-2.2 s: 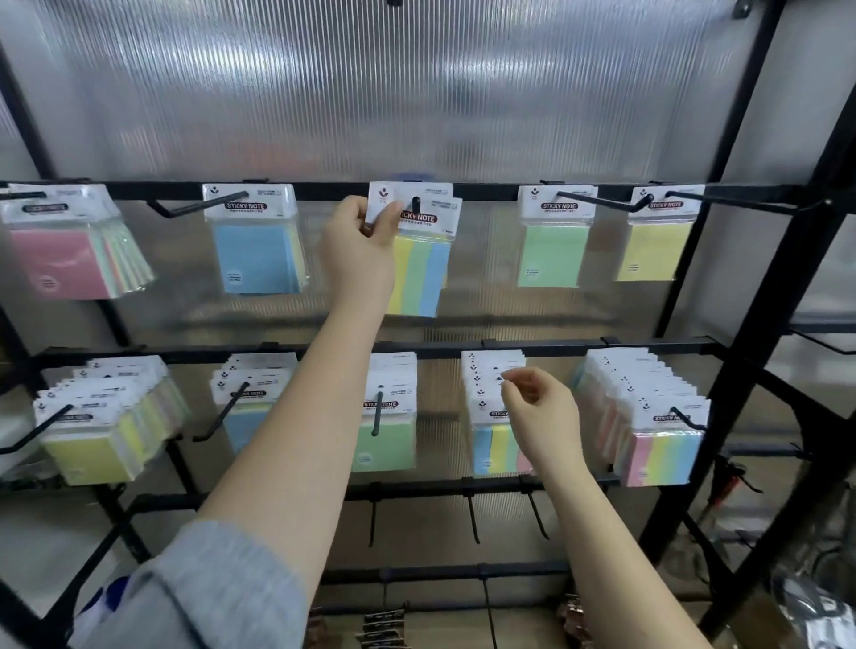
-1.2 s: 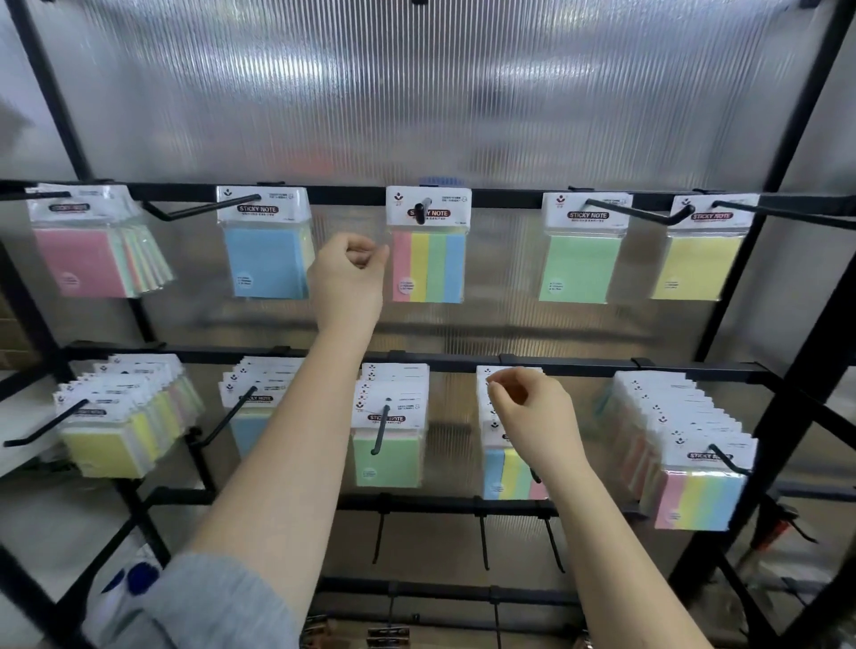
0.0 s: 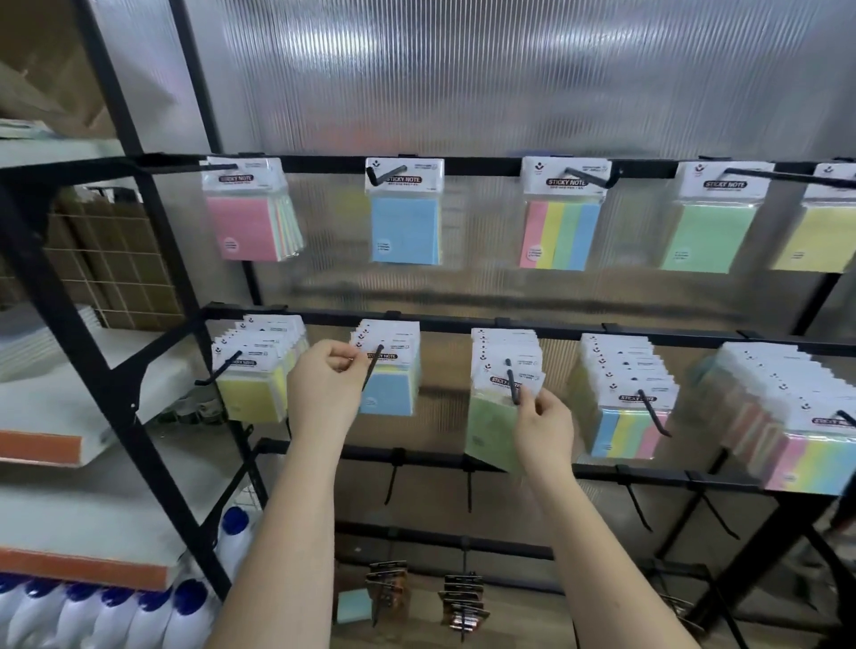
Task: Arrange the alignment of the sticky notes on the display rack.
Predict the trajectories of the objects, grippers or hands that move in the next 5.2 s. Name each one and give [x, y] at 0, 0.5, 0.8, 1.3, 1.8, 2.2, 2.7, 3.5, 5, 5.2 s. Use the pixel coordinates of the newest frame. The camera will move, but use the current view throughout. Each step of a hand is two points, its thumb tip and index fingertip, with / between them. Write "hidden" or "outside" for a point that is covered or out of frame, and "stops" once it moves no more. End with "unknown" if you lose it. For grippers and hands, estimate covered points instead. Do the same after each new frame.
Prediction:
green sticky note pack: [502, 422] [522, 434] [523, 398] [522, 379] [530, 411] [540, 409] [533, 394] [503, 380] [525, 376] [538, 378]
blue sticky note pack: [385, 380] [385, 380] [385, 380] [394, 390] [363, 428] [354, 435] [347, 318] [365, 235] [403, 216] [403, 216]
left hand: [359, 350]/[358, 354] [340, 361]/[347, 364] [350, 359]/[361, 361] [376, 364]/[380, 375] [336, 378]/[348, 401] [319, 378]/[324, 386] [301, 250]/[317, 284] [344, 173]/[331, 222] [375, 237]/[366, 233] [393, 306]/[400, 306]
right hand: [528, 385]/[511, 409] [558, 382]/[548, 425] [564, 341]/[557, 391] [560, 325]/[558, 374] [563, 356]/[546, 398] [560, 358]/[539, 383] [554, 347]/[534, 371] [530, 335]/[509, 353] [556, 329]/[534, 349] [569, 332]/[546, 356]

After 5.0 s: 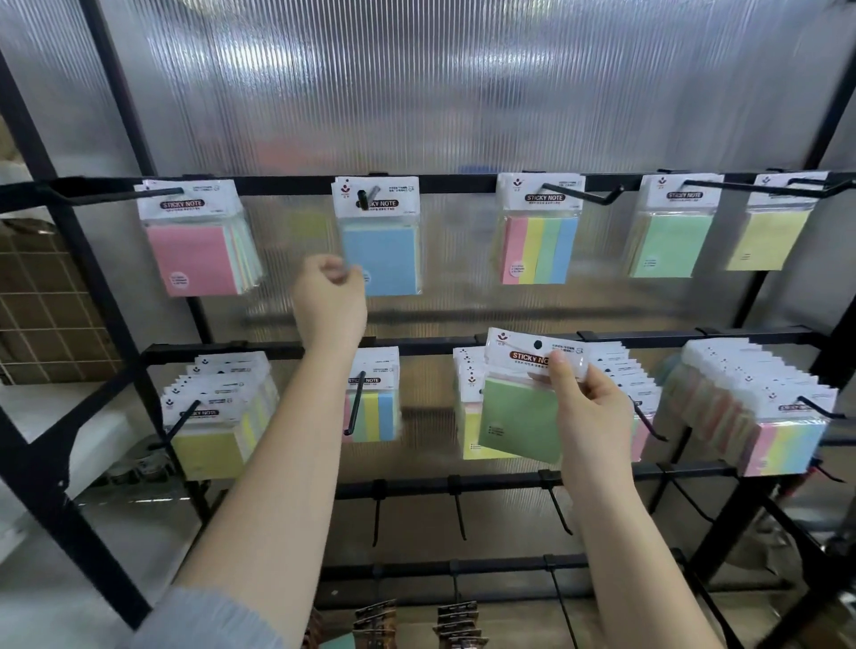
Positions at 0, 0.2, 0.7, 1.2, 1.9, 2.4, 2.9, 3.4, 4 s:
green sticky note pack: [530, 399] [544, 400] [663, 399] [847, 261] [752, 249] [681, 231] [692, 231] stops
striped sticky note pack (blue, yellow, green, pink): [643, 423] [643, 423] [643, 423] [643, 423] [643, 423] [643, 423] [643, 423] [643, 423] [644, 449]
left hand: [351, 262]/[340, 259] [377, 335]/[383, 334] [457, 359]/[463, 363] [504, 393]/[508, 397] [511, 367]/[515, 372] [506, 364]/[512, 368] [499, 369]/[503, 374] [490, 386]/[495, 389] [480, 391]/[485, 393]
right hand: [556, 347]/[537, 370] [571, 349]/[549, 376] [691, 347]/[666, 370] outside [776, 201]/[812, 229] [698, 189]/[708, 198] [713, 268]/[711, 269] [660, 409]/[644, 387] [656, 415]/[650, 444]

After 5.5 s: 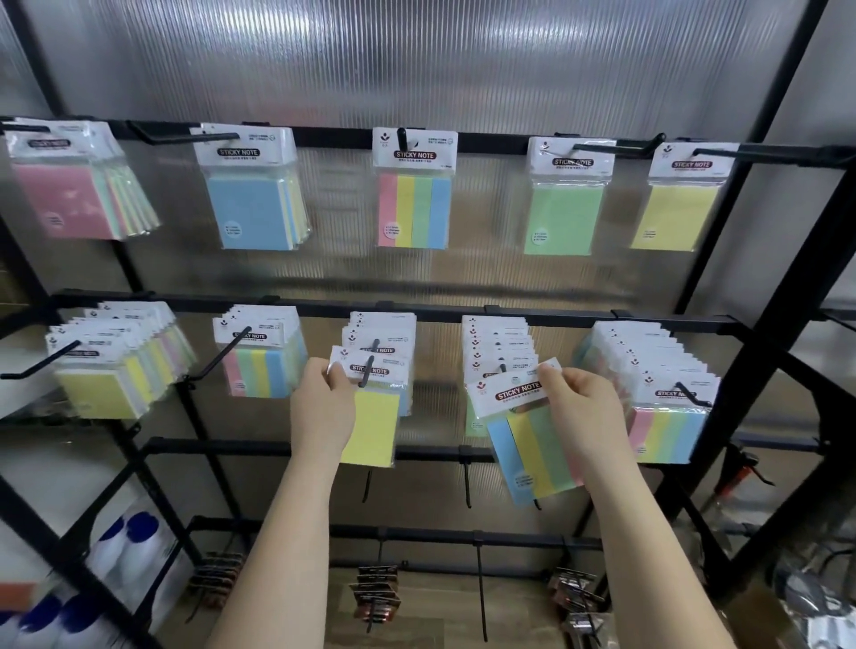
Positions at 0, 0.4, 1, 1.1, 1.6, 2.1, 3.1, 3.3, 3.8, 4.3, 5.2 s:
striped sticky note pack (blue, yellow, green, pink): [531, 434] [499, 394] [423, 235] [416, 212] [412, 207] [416, 194] stops
yellow sticky note pack: [366, 408] [326, 429] [243, 429] [235, 427] [225, 412] [224, 395] [239, 384] [238, 372] [223, 376] [159, 376] [154, 380]
striped sticky note pack (pink, yellow, green, blue): [400, 384] [400, 384] [400, 384] [400, 384] [400, 384] [400, 384] [400, 384] [400, 384] [400, 384] [382, 384] [432, 432]
left hand: [331, 362]/[338, 377] [307, 360]/[317, 381] [210, 350]/[223, 377] [201, 346]/[217, 374] [192, 333]/[202, 364] [185, 320]/[200, 343] [197, 311]/[215, 337] [194, 311]/[211, 335] [176, 313]/[195, 335] [120, 306]/[141, 330] [101, 297]/[124, 332]
right hand: [544, 363]/[538, 395] [521, 328]/[532, 380] [428, 165]/[430, 221] [421, 131]/[436, 195] [419, 134]/[444, 190] [430, 134]/[433, 173] [448, 216]/[444, 211] [430, 315]/[423, 318] [413, 364]/[412, 363] [401, 359]/[398, 372] [443, 367]/[443, 407]

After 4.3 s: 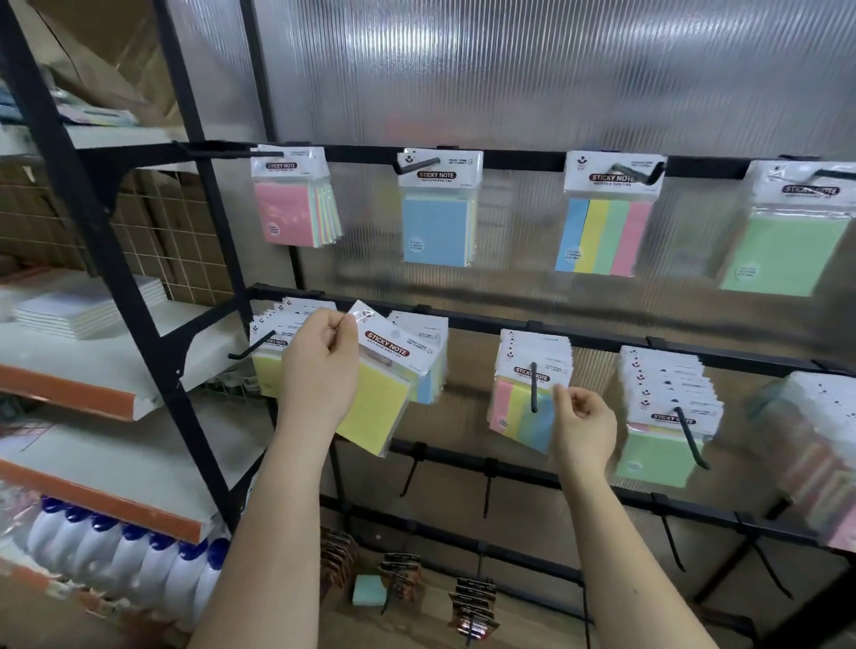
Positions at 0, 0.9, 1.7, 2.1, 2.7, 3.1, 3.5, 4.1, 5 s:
yellow sticky note pack: [380, 381] [401, 384] [759, 375] outside outside outside outside outside outside
striped sticky note pack (pink, yellow, green, blue): [528, 405] [617, 478] outside outside outside outside outside outside outside
left hand: [344, 313]/[355, 335] [356, 309]/[361, 340] [782, 311]/[770, 321] outside outside outside outside outside outside
right hand: [559, 385]/[554, 398] [647, 409]/[638, 451] outside outside outside outside outside outside outside

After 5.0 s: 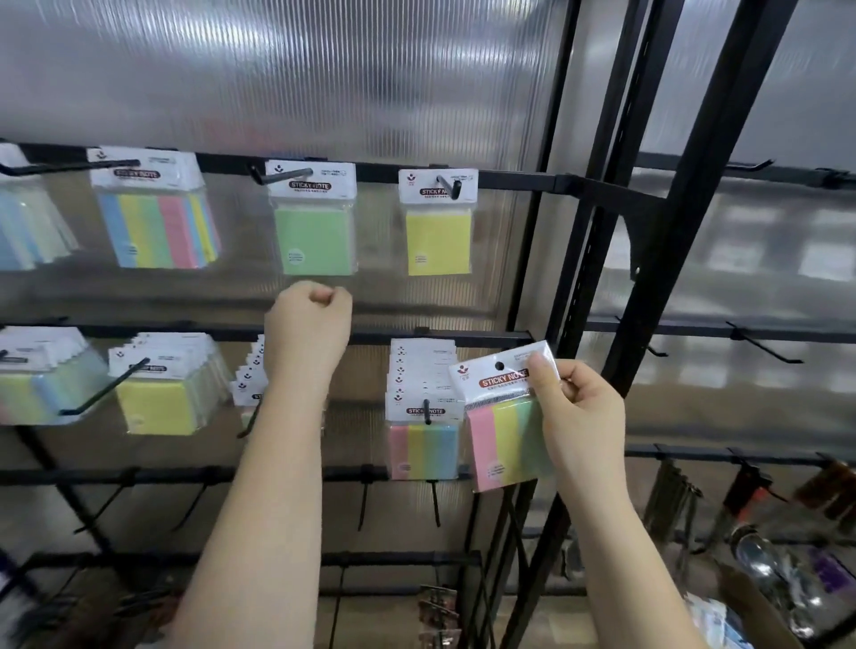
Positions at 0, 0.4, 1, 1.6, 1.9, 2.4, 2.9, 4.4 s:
striped sticky note pack (pink, yellow, green, blue): [511, 418] [395, 429] [82, 466] outside outside [32, 230] [73, 239] [130, 212]
left hand: [335, 288]/[342, 299] [161, 355]/[173, 364] outside outside outside outside outside outside
right hand: [535, 353]/[523, 380] [417, 360]/[404, 387] [115, 399]/[81, 429] outside outside [5, 158]/outside [45, 165]/[23, 178] [120, 270]/[136, 256]

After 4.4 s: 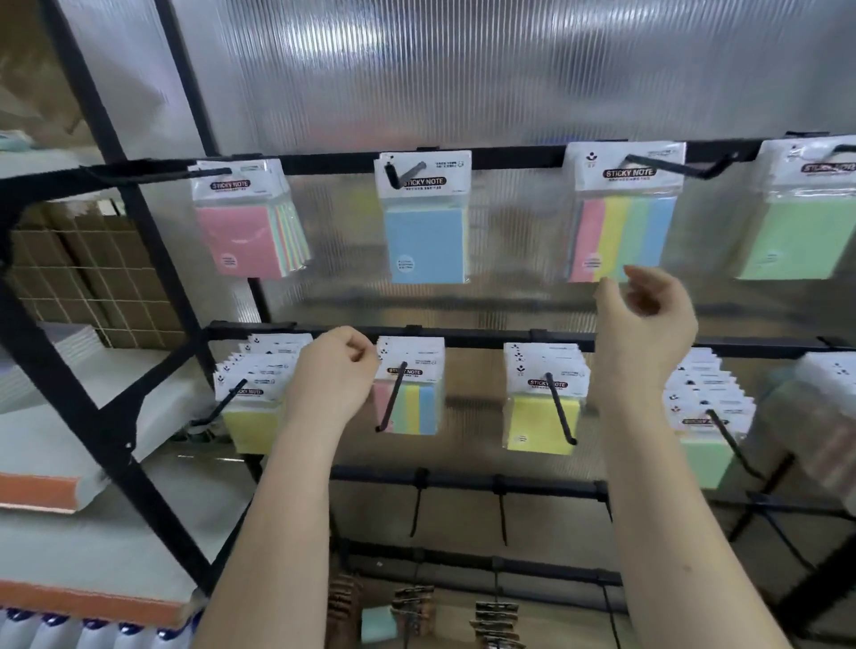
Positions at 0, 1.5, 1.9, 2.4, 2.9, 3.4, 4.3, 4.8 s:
yellow sticky note pack: [543, 413] [545, 426] [559, 473] [583, 478] [565, 468] [616, 487] [807, 416] [797, 400]
striped sticky note pack (pink, green, yellow, blue): [407, 397] [407, 397] [409, 399] [415, 417] [368, 466] [385, 437] [653, 278] [667, 246]
left hand: [365, 344]/[374, 348] [384, 379]/[374, 368] [395, 396]/[375, 387] [391, 390]/[401, 405] [361, 392]/[345, 431] [383, 363]/[362, 404] [674, 189]/[646, 244] [673, 167]/[685, 202]
right hand: [611, 283]/[619, 266] [566, 421]/[572, 417] [597, 438]/[609, 466] [616, 418]/[605, 439] [610, 415]/[607, 461] [674, 436]/[665, 499] outside/[834, 388] [855, 332]/[820, 363]

